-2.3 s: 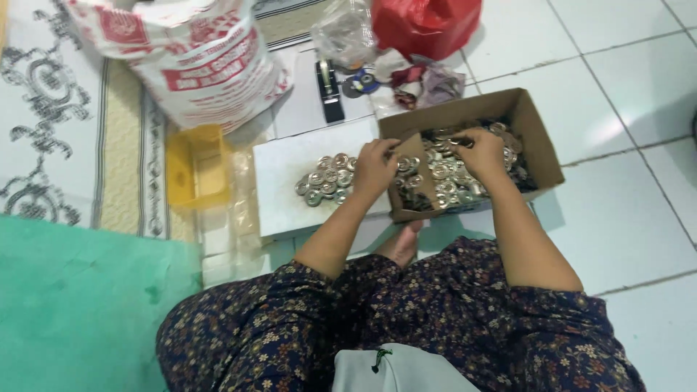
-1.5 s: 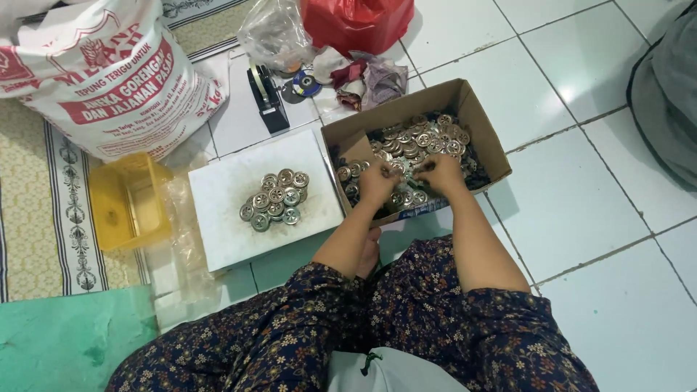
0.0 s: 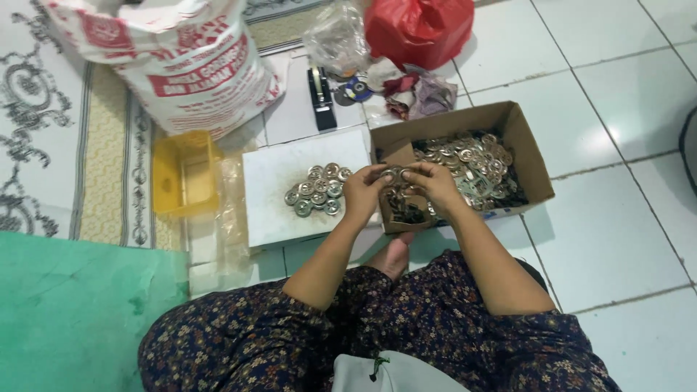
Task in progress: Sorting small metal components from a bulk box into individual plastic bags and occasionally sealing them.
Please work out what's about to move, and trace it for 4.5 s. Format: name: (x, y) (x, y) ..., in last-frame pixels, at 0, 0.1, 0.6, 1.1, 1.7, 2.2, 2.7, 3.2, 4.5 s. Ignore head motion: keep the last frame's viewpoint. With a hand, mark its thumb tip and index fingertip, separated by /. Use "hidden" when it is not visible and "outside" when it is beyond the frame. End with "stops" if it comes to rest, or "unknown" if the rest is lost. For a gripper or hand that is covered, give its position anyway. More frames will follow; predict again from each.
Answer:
round metal component: (390, 175) (368, 174) (296, 185) hidden hidden hidden hidden hidden hidden
round metal component: (404, 174) (383, 173) (329, 172) hidden hidden hidden hidden hidden hidden
round metal component: hidden hidden hidden hidden hidden hidden (422, 169) (427, 168) (289, 187)
round metal component: hidden hidden hidden hidden hidden hidden (447, 168) (454, 163) (318, 168)
left hand: (390, 178)/(386, 167) (370, 180)/(366, 169) (298, 192)/(297, 177) (349, 178)/(349, 166) (422, 187)/(426, 182) (422, 181)/(421, 177) (424, 169)/(417, 169) (433, 169)/(424, 169) (300, 185)/(294, 178)
right hand: (404, 176)/(404, 170) (386, 179)/(387, 171) (334, 183)/(328, 164) (367, 181)/(359, 170) (446, 177)/(440, 169) (441, 184)/(443, 170) (444, 175)/(450, 168) (451, 165)/(458, 155) (325, 177)/(318, 162)

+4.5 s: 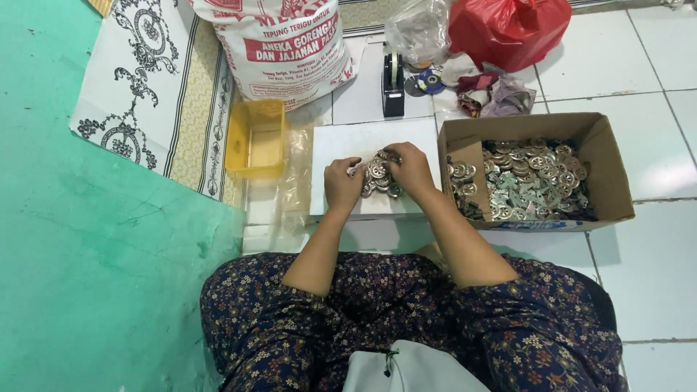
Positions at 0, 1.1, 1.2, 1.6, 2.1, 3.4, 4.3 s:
left hand: (364, 170)/(359, 162) (362, 180)/(366, 171) (360, 178)/(361, 170) (354, 176)/(355, 167) (350, 177)/(349, 167) (275, 203)/(275, 192) (278, 188)/(280, 186)
right hand: (391, 166)/(386, 150) (405, 173)/(400, 164) (414, 166)/(406, 156) (411, 163)/(406, 156) (396, 164)/(394, 155) (294, 200)/(296, 200) (285, 192)/(281, 170)

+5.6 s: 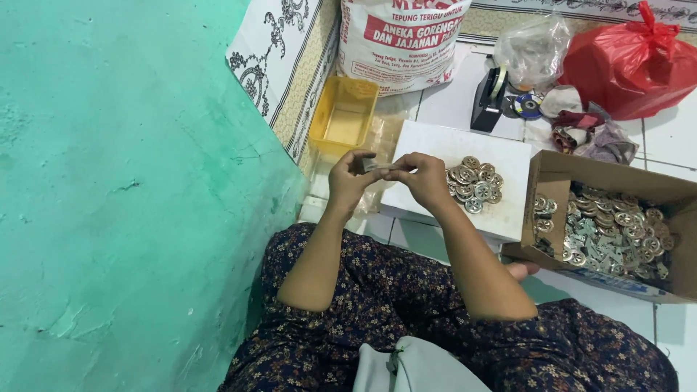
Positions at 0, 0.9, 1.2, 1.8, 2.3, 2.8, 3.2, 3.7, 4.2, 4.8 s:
small clear plastic bag: (376, 168) (381, 158) (394, 170) (400, 170) (421, 177) (415, 164) (417, 162) (425, 164) (441, 165) (462, 167)
bunch of round metal components: hidden hidden hidden hidden hidden (469, 175) (470, 175) (482, 168) (463, 178) (473, 164)
left hand: (389, 174)/(372, 155) (369, 176)/(366, 157) (401, 187)/(390, 163) (385, 182)/(387, 163) (406, 184)/(415, 178) (423, 192)/(425, 179) (429, 191)/(429, 175) (433, 187)/(432, 165) (453, 191)/(455, 166) (466, 185)/(470, 156)
right hand: (388, 177)/(392, 170) (393, 171)/(397, 155) (407, 161)/(413, 144) (404, 183)/(407, 161) (423, 183)/(431, 164) (460, 205)/(458, 173) (473, 182)/(466, 171) (492, 174)/(496, 162) (470, 182)/(475, 172) (461, 172)/(473, 157)

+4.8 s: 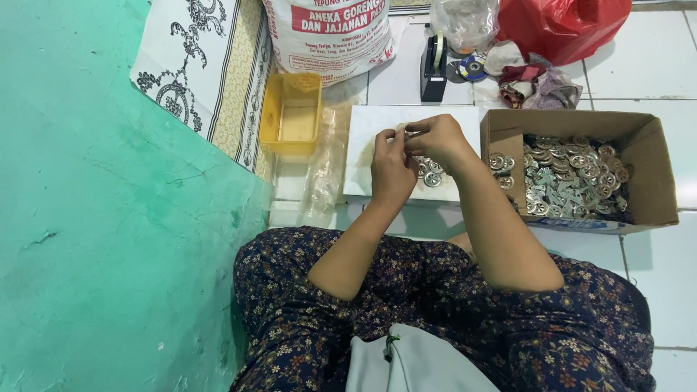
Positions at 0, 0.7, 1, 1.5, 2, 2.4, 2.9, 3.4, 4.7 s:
small clear plastic bag: (399, 142) (365, 132) (383, 144) (381, 153) (383, 153) (381, 151) (400, 143) (389, 135) (377, 146)
bunch of round metal components: hidden (432, 161) (433, 155) (436, 151) (441, 151) (445, 142) (419, 125) (389, 131) hidden
left hand: (407, 159)/(403, 130) (369, 148)/(357, 117) (386, 158)/(375, 131) (402, 168)/(392, 141) (399, 168)/(390, 140) (402, 166)/(391, 138) (406, 155)/(397, 122) (397, 142)/(384, 115) (398, 161)/(388, 130)
right hand: (401, 147)/(412, 129) (428, 187)/(427, 145) (436, 167)/(429, 144) (432, 167)/(434, 143) (432, 161)/(438, 145) (445, 144)/(451, 130) (411, 133)/(421, 113) (392, 133)/(397, 122) (421, 164)/(424, 140)

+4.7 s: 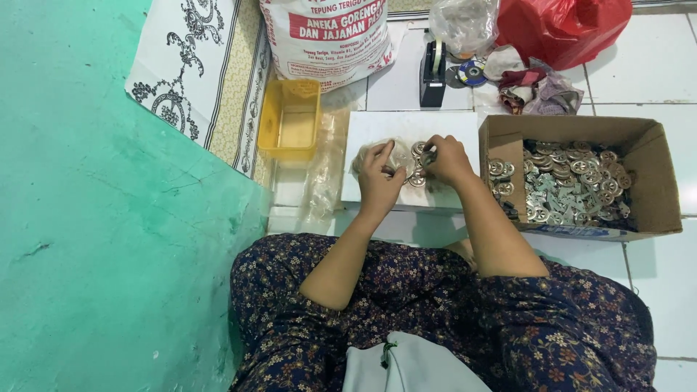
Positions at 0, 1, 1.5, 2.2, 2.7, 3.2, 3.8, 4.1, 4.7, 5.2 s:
small clear plastic bag: (380, 156) (395, 153) (394, 143) (379, 145) (368, 145) (380, 147) (389, 146) (394, 143) (388, 143) (358, 152)
bunch of round metal components: (428, 158) (421, 134) (403, 128) hidden hidden hidden hidden hidden hidden hidden
bunch of round metal components: hidden hidden (413, 171) (413, 171) (401, 165) (407, 171) (425, 130) (407, 137) (390, 136) hidden
left hand: (401, 171)/(391, 140) (408, 164)/(403, 130) (402, 153)/(394, 122) (374, 149)/(366, 117) (357, 145)/(349, 119) (382, 156)/(372, 130) (393, 157)/(384, 131) (399, 155)/(390, 124) (397, 152)/(386, 120) (337, 136)/(326, 121)
right hand: (425, 173)/(428, 149) (412, 148)/(418, 130) (406, 144)/(403, 124) (415, 111)/(412, 95) (401, 176)/(402, 155) (405, 169)/(407, 155) (432, 129)/(438, 116) (409, 131)/(417, 116) (397, 137)/(395, 123) (417, 196)/(410, 177)

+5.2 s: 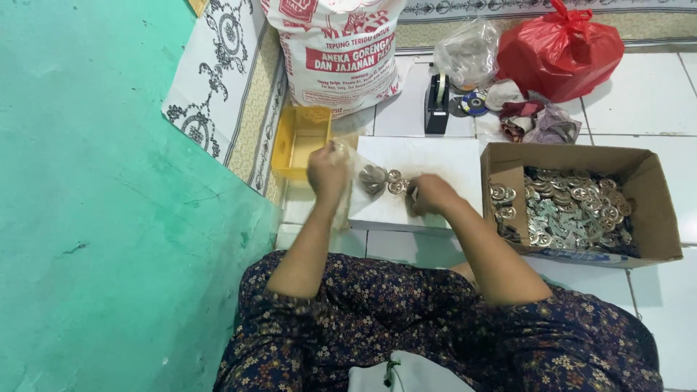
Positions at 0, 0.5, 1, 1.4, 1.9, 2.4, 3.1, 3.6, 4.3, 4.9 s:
bunch of round metal components: (396, 182) (393, 176) (389, 180) (400, 182) (397, 188) (391, 187) (394, 177) (394, 132) (370, 148) hidden
left hand: (341, 156)/(331, 142) (352, 165)/(343, 136) (355, 169)/(345, 141) (356, 171)/(347, 144) (363, 169)/(353, 144) (364, 164)/(356, 143) (360, 167)/(353, 146) (364, 167)/(357, 145) (374, 162)/(366, 144) (368, 154)/(361, 134)
right hand: (417, 214)/(410, 195) (396, 182)/(393, 173) (396, 197)/(388, 178) (402, 179)/(399, 172) (399, 191)/(399, 187) (395, 190)/(394, 183) (403, 181)/(401, 175) (392, 133)/(397, 128) (373, 158)/(375, 145) (392, 166)/(376, 146)

